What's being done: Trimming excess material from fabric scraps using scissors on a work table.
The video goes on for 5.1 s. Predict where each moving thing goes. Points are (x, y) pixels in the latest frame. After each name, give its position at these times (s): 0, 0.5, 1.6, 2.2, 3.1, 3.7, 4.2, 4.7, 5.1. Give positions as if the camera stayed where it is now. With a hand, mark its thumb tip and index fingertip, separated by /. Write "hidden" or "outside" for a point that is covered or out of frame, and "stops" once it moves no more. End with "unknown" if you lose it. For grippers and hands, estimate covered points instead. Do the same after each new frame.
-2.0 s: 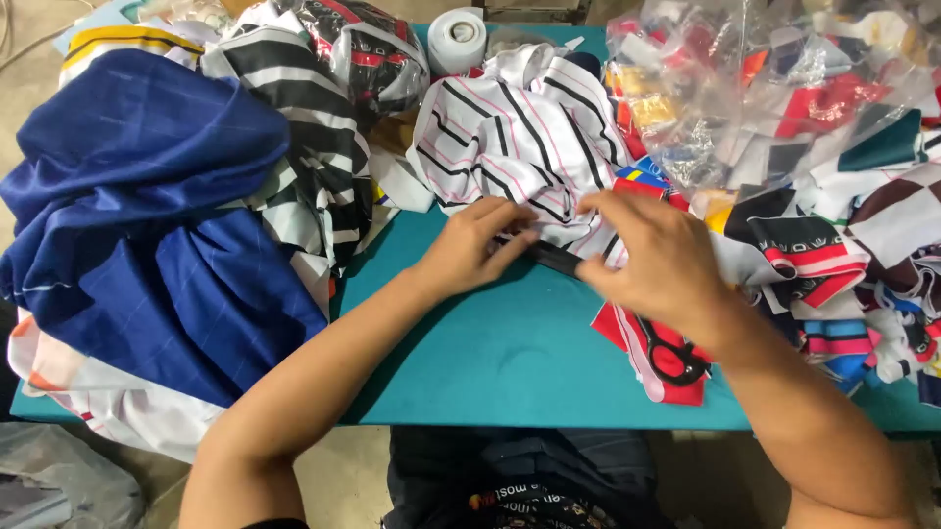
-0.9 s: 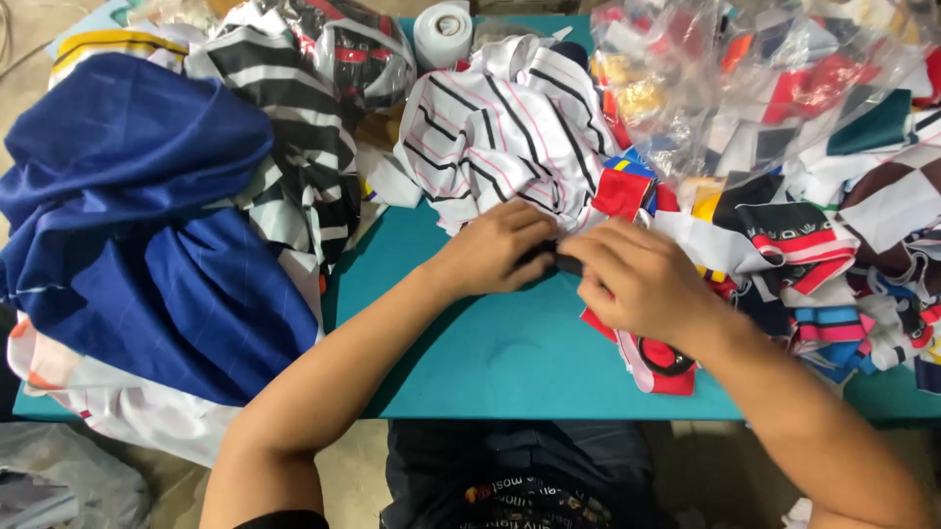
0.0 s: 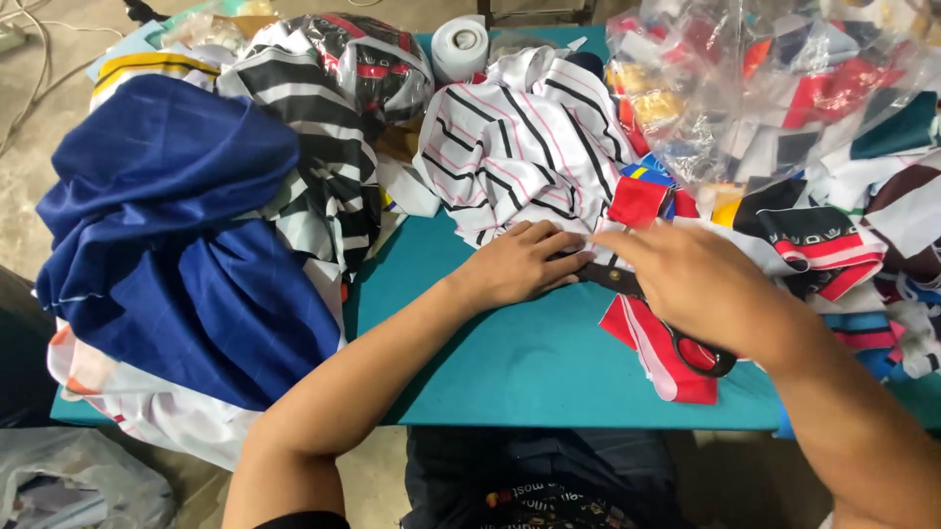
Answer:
large black scissors: (615, 278) (653, 283) (640, 191) (549, 153) (577, 136) (559, 102) (562, 111) (577, 98) (575, 100)
left hand: (576, 280)/(590, 253) (585, 272)/(567, 259) (545, 211)/(519, 201) (497, 183)/(498, 183) (557, 244)/(567, 199) (462, 189)/(432, 172) (459, 186)/(434, 182) (483, 214)/(469, 168) (495, 177)/(479, 197)
right hand: (640, 264)/(598, 238) (663, 284)/(678, 236) (651, 266)/(663, 230) (549, 220)/(574, 176) (555, 219)/(582, 177) (535, 164)/(569, 138) (537, 168)/(565, 138) (561, 158)/(587, 126) (558, 157)/(584, 127)

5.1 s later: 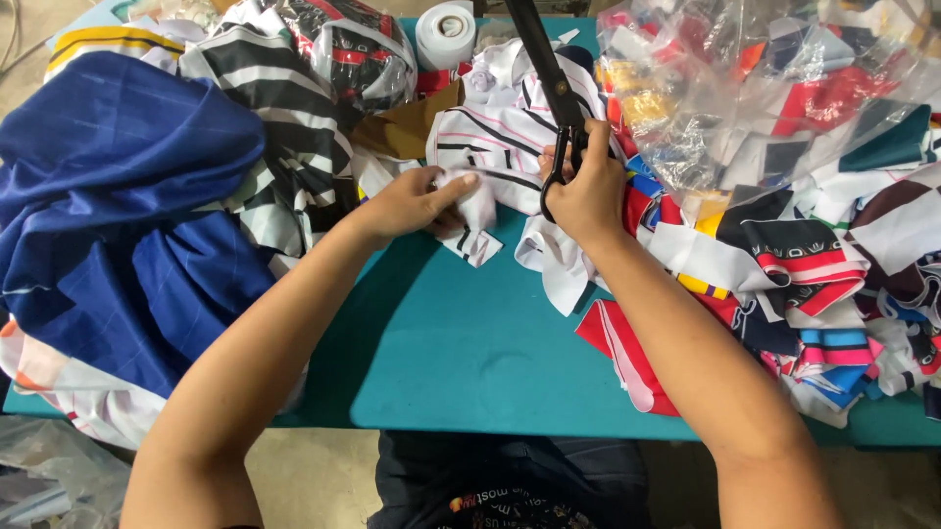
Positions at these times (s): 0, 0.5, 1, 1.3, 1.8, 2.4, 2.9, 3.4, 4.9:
large black scissors: (563, 100) (561, 99) (566, 96) (562, 96) (563, 97) (563, 101) (570, 98) (584, 117) (577, 103)
white fabric with black and pink stripes: (509, 147) (507, 149) (506, 149) (506, 150) (503, 148) (501, 171) (508, 170) (509, 173) (514, 153)
left hand: (477, 178)/(462, 197) (453, 213)/(444, 167) (436, 203)/(426, 175) (470, 199)/(467, 147) (479, 214)/(499, 185) (453, 270)/(437, 263) (448, 180)/(436, 188) (542, 126)/(538, 150) (449, 114)/(483, 149)

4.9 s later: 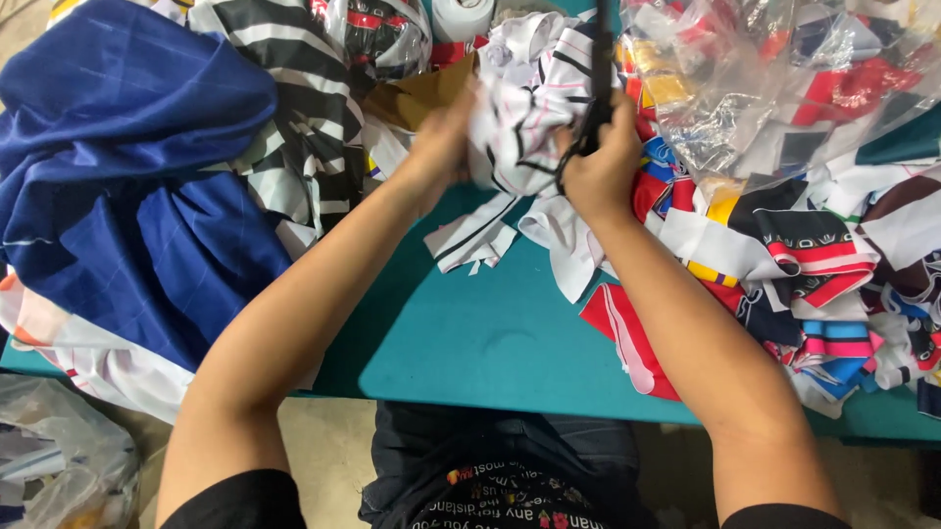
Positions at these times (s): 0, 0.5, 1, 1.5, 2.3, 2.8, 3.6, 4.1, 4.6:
large black scissors: (601, 81) (602, 70) (564, 78) (565, 81) (559, 139) (568, 155) (540, 166) (546, 183) (574, 205)
white fabric with black and pink stripes: (532, 129) (536, 134) (540, 135) (536, 131) (553, 122) (550, 123) (556, 128) (560, 127) (548, 125)
left hand: (470, 83)/(500, 124) (504, 167)/(491, 95) (500, 161)/(506, 152) (495, 151)/(502, 147) (499, 159)/(500, 118) (477, 168)/(505, 159) (475, 165)/(498, 144) stops
right hand: (559, 129)/(598, 89) (564, 129)/(599, 92) (579, 148)/(593, 88) (558, 169)/(585, 127) (534, 205)/(550, 158) (568, 213)/(548, 165) (567, 234)/(527, 196) (589, 240)/(538, 212) (572, 282)/(555, 211)

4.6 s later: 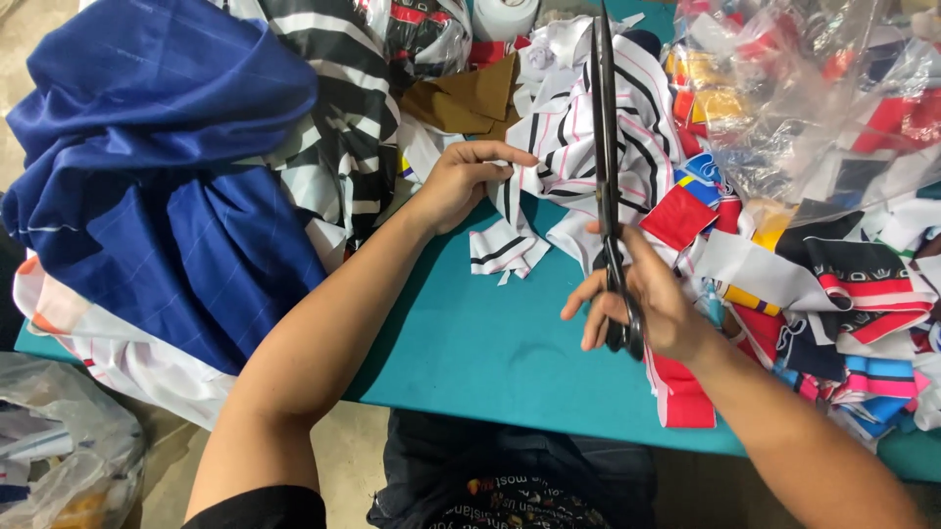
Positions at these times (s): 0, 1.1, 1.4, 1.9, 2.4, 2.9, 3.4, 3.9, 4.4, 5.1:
large black scissors: (610, 220) (593, 223) (594, 229) (540, 229) (541, 237) (536, 237) (538, 246) (539, 248) (538, 254) (544, 242)
white fabric with black and pink stripes: (584, 135) (579, 141) (582, 140) (583, 147) (588, 154) stops
left hand: (509, 171)/(535, 156) (481, 130)/(476, 93) (478, 130)/(474, 89) (491, 142)/(484, 91) (503, 157)/(496, 91) (511, 163)/(496, 91) (513, 172)/(499, 98) (504, 161)/(510, 99) (504, 157)/(514, 101) (505, 158)/(509, 94)
right hand: (604, 300)/(588, 224) (697, 260)/(602, 263) (703, 261)/(604, 271) (602, 278)/(530, 252) (593, 314)/(534, 277) (578, 314)/(528, 288) (581, 327)/(510, 257) (578, 337)/(514, 289) (576, 337)/(518, 299) (600, 322)/(537, 293)

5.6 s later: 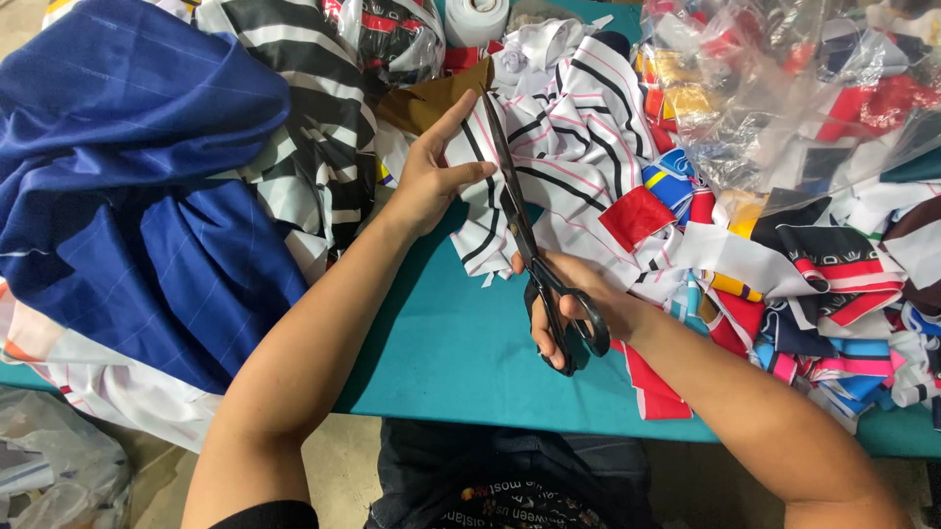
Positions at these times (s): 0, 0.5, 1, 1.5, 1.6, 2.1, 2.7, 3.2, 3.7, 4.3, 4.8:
left hand: (490, 171)/(474, 92) (488, 174)/(475, 94) (496, 179)/(478, 93) (497, 180)/(476, 91) (497, 181)/(475, 91) (496, 182)/(476, 93) (485, 160)/(473, 88) (495, 178)/(474, 89) (490, 180)/(471, 89) (472, 148)/(467, 86) (488, 174)/(470, 87)
right hand: (569, 306)/(516, 280) (557, 316)/(514, 283) (570, 310)/(519, 283) (561, 316)/(516, 281) (557, 317)/(514, 281) (558, 318)/(516, 284) (562, 325)/(516, 285) (559, 318)/(517, 281) (548, 320)/(515, 283) (541, 324)/(513, 285) (558, 322)/(516, 282)

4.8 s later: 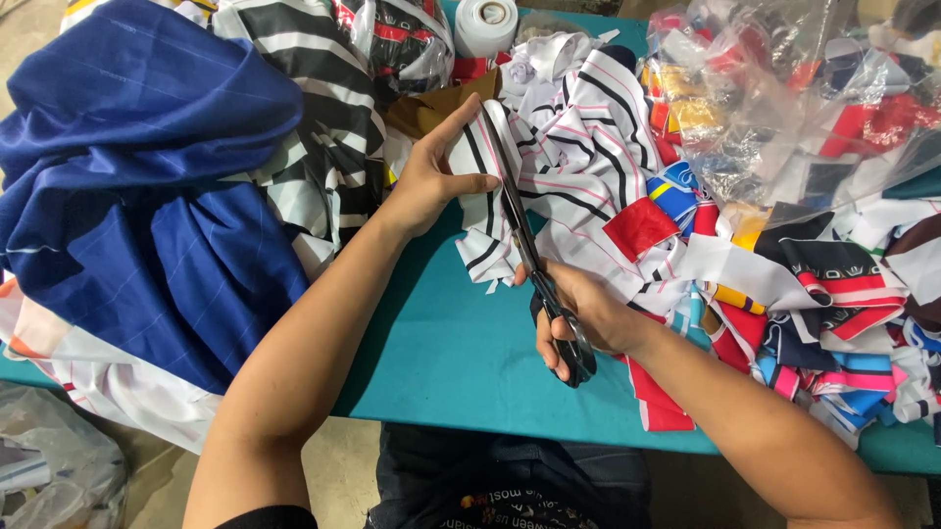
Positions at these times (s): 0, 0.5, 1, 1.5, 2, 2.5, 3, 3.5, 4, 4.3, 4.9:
left hand: (493, 182)/(476, 97) (492, 184)/(474, 94) (478, 158)/(477, 95) (491, 178)/(475, 97) (489, 177)/(475, 95) (490, 179)/(475, 94) (477, 161)/(477, 100) (482, 173)/(475, 103) (495, 183)/(474, 98) (489, 165)/(478, 98) (487, 167)/(477, 98)
right hand: (560, 331)/(518, 290) (550, 332)/(515, 291) (538, 337)/(515, 294) (552, 331)/(516, 291) (546, 333)/(515, 292) (532, 335)/(514, 293) (544, 334)/(507, 286) (554, 325)/(502, 270) (561, 316)/(507, 271) (559, 315)/(507, 272) (573, 319)/(514, 281)

